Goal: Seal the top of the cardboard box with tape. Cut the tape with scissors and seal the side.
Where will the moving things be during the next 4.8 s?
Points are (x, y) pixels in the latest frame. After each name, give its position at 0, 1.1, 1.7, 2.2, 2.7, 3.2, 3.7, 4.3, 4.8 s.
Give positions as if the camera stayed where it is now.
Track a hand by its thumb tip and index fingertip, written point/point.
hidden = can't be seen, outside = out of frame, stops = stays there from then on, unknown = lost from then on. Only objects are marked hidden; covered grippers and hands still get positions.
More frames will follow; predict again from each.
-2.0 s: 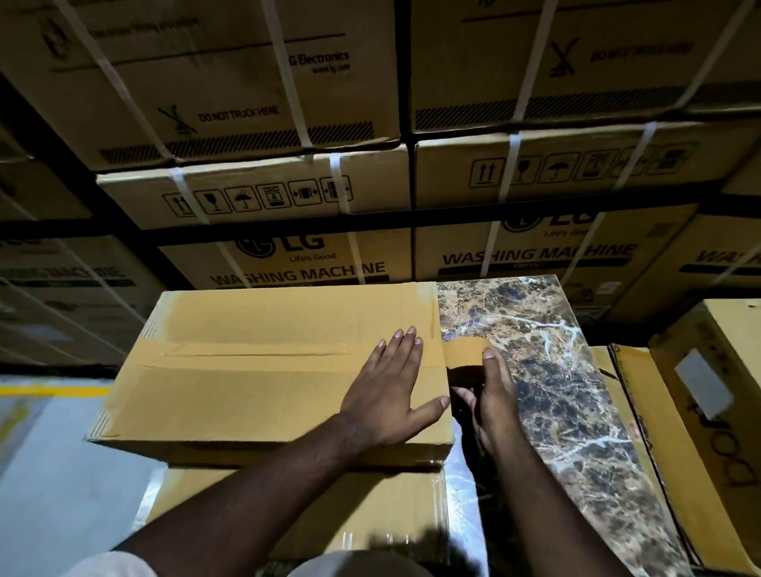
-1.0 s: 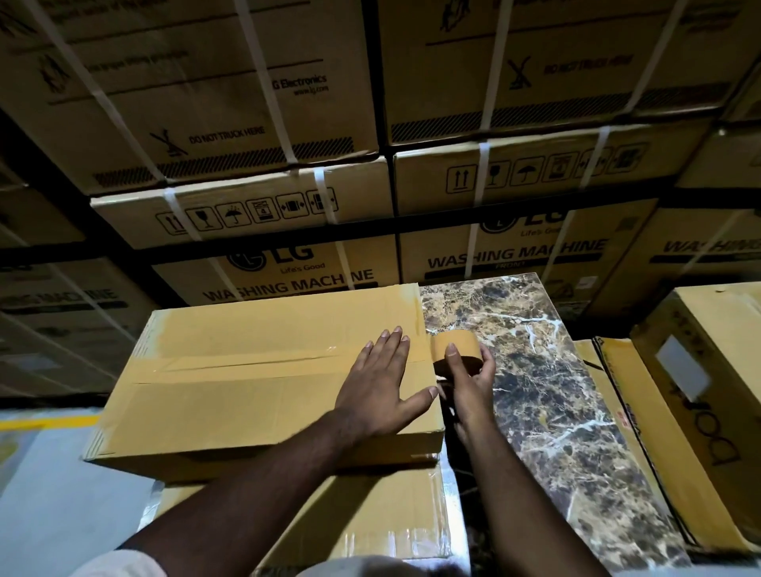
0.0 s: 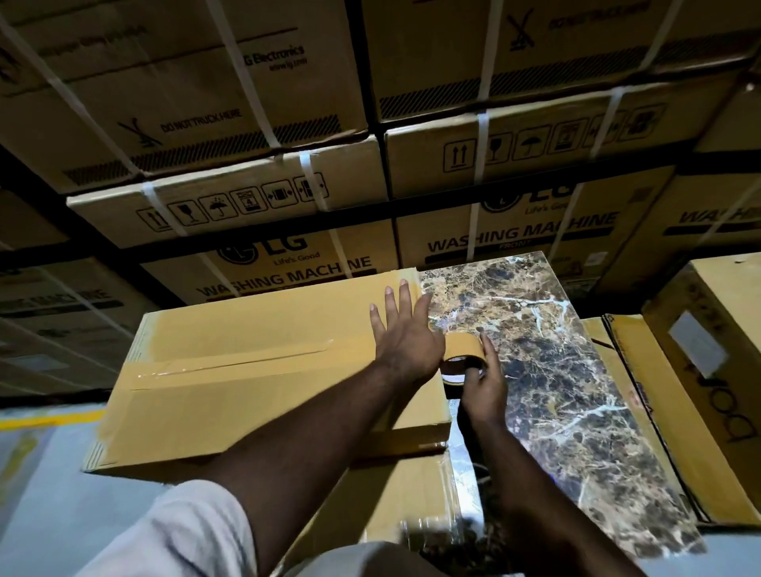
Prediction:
brown packing tape roll: (463, 357) (454, 366) (454, 366) (454, 366) (455, 364) (470, 353) (486, 336) (430, 276) (380, 309)
blue-handled scissors: hidden (515, 463) (525, 475) (511, 459) (470, 411) (454, 386) (450, 369) (503, 411) (505, 415)
left hand: (441, 332)/(428, 293) (437, 349)/(412, 295) (436, 346)/(409, 296) (438, 345)/(417, 291) (437, 353)/(454, 327) (437, 345)/(451, 342) (457, 342)/(470, 335) (427, 314)/(426, 297) (382, 346)/(381, 326)
right hand: (471, 371)/(480, 333) (514, 469)/(512, 460) (541, 501)/(543, 502) (528, 484)/(531, 480) (459, 418)/(458, 425) (451, 383)/(437, 418) (436, 370)/(441, 390) (509, 435)/(496, 429) (412, 355)/(420, 327)

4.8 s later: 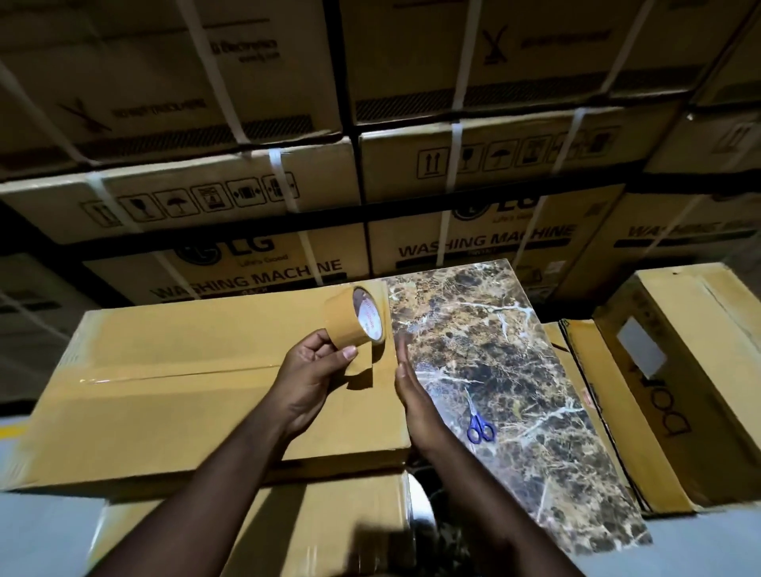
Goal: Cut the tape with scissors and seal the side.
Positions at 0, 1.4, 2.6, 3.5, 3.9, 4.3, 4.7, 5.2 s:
brown packing tape roll: (354, 316) (359, 381) (378, 336) (376, 334) (376, 371) (384, 511) (388, 513) (407, 469)
left hand: (355, 355)/(354, 333) (342, 303)/(350, 300) (375, 267)/(372, 273) (376, 265)/(356, 298) (367, 277)/(365, 298) (381, 296)/(384, 281) (392, 462)/(415, 438) (405, 308)/(390, 264)
right hand: (387, 364)/(394, 335) (344, 365)/(378, 375) (377, 311)/(375, 326) (385, 311)/(378, 342) (389, 345)/(382, 361) (390, 467)/(403, 516) (396, 467)/(396, 493) (419, 438)/(412, 453)

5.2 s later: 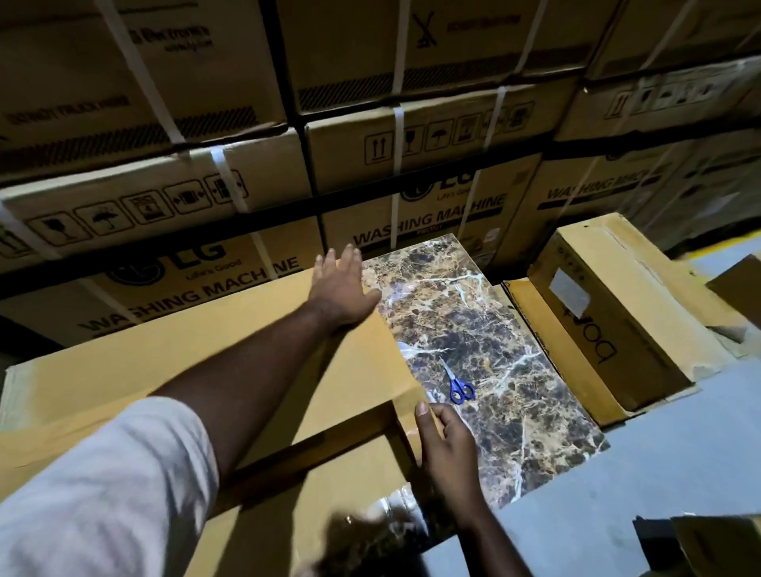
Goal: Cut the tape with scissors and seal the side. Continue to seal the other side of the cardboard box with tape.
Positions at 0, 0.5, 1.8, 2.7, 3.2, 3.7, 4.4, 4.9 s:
brown packing tape roll: (415, 437) (419, 423) (414, 429) (418, 432) (427, 440) (427, 445) (405, 466) (398, 464)
blue-handled scissors: (458, 385) (458, 385) (458, 385) (460, 379) (455, 374) (437, 399) (474, 405) (470, 403)
left hand: (380, 290)/(355, 251) (386, 277)/(364, 247) (411, 388)/(394, 326) (414, 408)/(396, 407) (413, 409)/(418, 412) (415, 413)/(423, 417) (400, 438)/(404, 456) (391, 435)/(399, 442)
right hand: (421, 406)/(417, 421) (406, 404)/(410, 413) (430, 394)/(425, 417) (478, 387)/(475, 387) (466, 388)/(464, 385) (446, 404)/(457, 403) (480, 420)/(502, 410) (436, 376)/(418, 345)

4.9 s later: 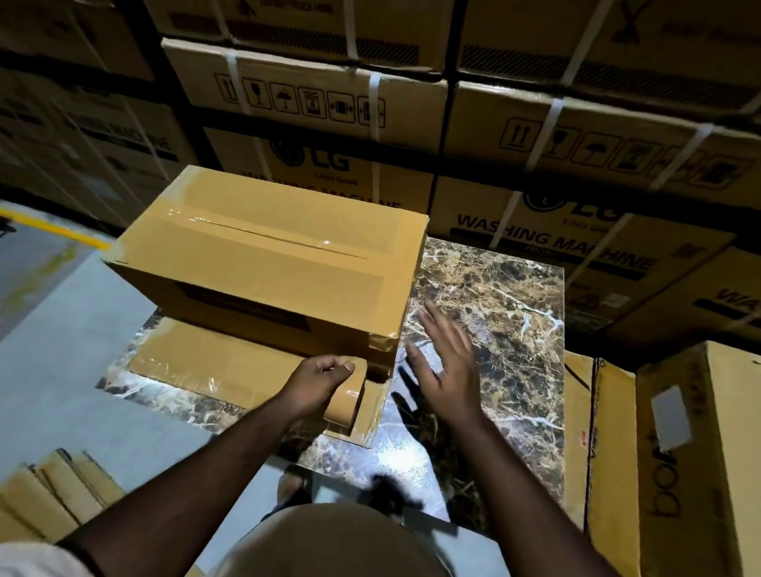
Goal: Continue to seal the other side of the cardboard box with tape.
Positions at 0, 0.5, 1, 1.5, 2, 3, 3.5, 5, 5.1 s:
brown packing tape roll: (346, 393) (334, 381) (286, 296) (118, 223) (108, 205) (125, 201) (76, 246) (130, 297) (134, 298)
left hand: (353, 364)/(356, 375) (341, 351)/(333, 369) (281, 252)/(290, 264) (140, 170)/(150, 189) (179, 154)/(177, 158) (192, 145)/(201, 169) (192, 171)/(204, 174) (196, 178)/(197, 164) (179, 182)/(187, 175)
right hand: (413, 342)/(418, 309) (382, 340)/(383, 298) (293, 278)/(298, 305) (110, 207)/(108, 224) (99, 191)/(94, 195) (107, 174)/(127, 216) (64, 221)/(75, 229) (127, 277)/(127, 282) (135, 276)/(137, 284)

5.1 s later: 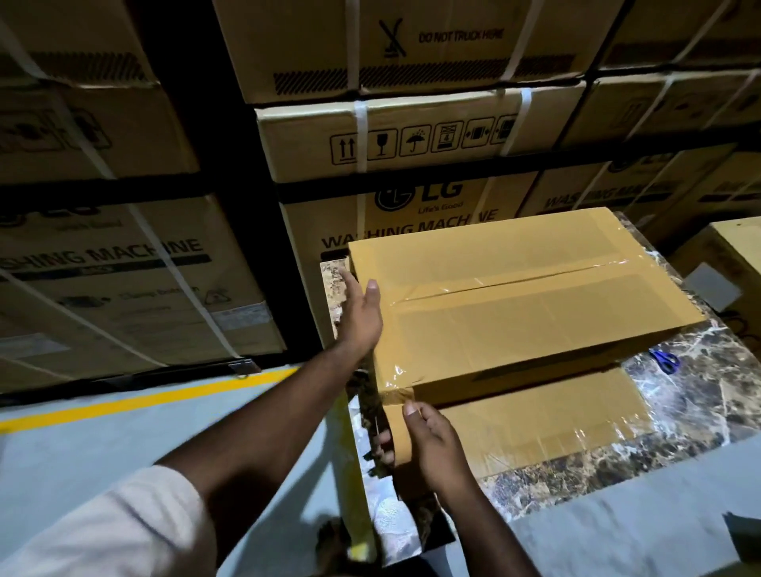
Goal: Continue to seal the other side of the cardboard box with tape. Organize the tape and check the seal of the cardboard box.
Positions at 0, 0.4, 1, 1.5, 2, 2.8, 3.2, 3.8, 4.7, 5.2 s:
brown packing tape roll: (398, 433) (400, 441) (398, 441) (400, 439) (404, 440) (404, 440) (404, 440) (404, 440) (402, 471) (389, 486)
blue-handled scissors: (662, 359) (662, 359) (662, 359) (662, 359) (662, 359) (660, 359) (665, 368) (553, 418) (433, 427) (442, 448)
left hand: (373, 277)/(339, 266) (397, 363)/(369, 319) (409, 393)/(412, 340) (382, 376)/(406, 348) (437, 368)/(433, 348) (645, 342)/(635, 292) (644, 340)/(632, 294) (531, 401)/(539, 351) (398, 428)/(399, 435) (397, 445)/(397, 454)
right hand: (404, 406)/(394, 416) (410, 417)/(395, 417) (397, 411)/(392, 422) (401, 417)/(397, 427) (464, 397)/(462, 395) (678, 371)/(678, 371) (681, 380)/(688, 377) (568, 431)/(555, 415) (441, 440)/(456, 436) (449, 469)/(469, 460)

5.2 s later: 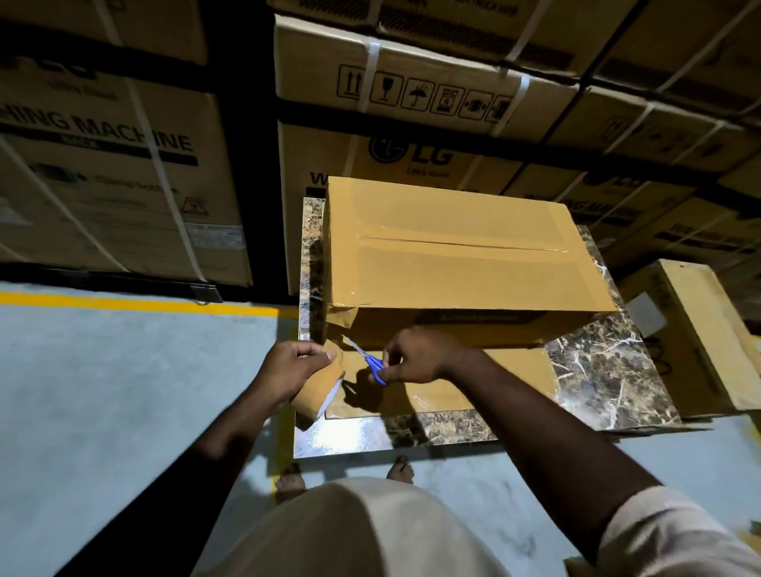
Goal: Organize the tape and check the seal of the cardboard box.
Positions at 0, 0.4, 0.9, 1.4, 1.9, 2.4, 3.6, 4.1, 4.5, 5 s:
brown packing tape roll: (319, 387) (420, 397) (576, 390) (603, 372) (610, 351) (613, 337) stops
blue-handled scissors: (372, 363) (488, 379) (592, 371) (587, 372) stops
left hand: (334, 352)/(332, 360) (441, 370)/(429, 374) (584, 367)/(584, 374) (607, 351)/(606, 353) (599, 327)/(596, 333) (593, 321)/(572, 299) (579, 289)/(583, 276) (376, 288)/(365, 263) (354, 323)/(366, 266) (351, 311)/(370, 262)
right hand: (373, 376)/(393, 375) (493, 395)/(497, 388) (596, 382)/(605, 381) (610, 362)/(617, 368) (633, 341)/(632, 359) (629, 331)/(622, 345) (600, 287)/(596, 279) (389, 293)/(375, 270) stops

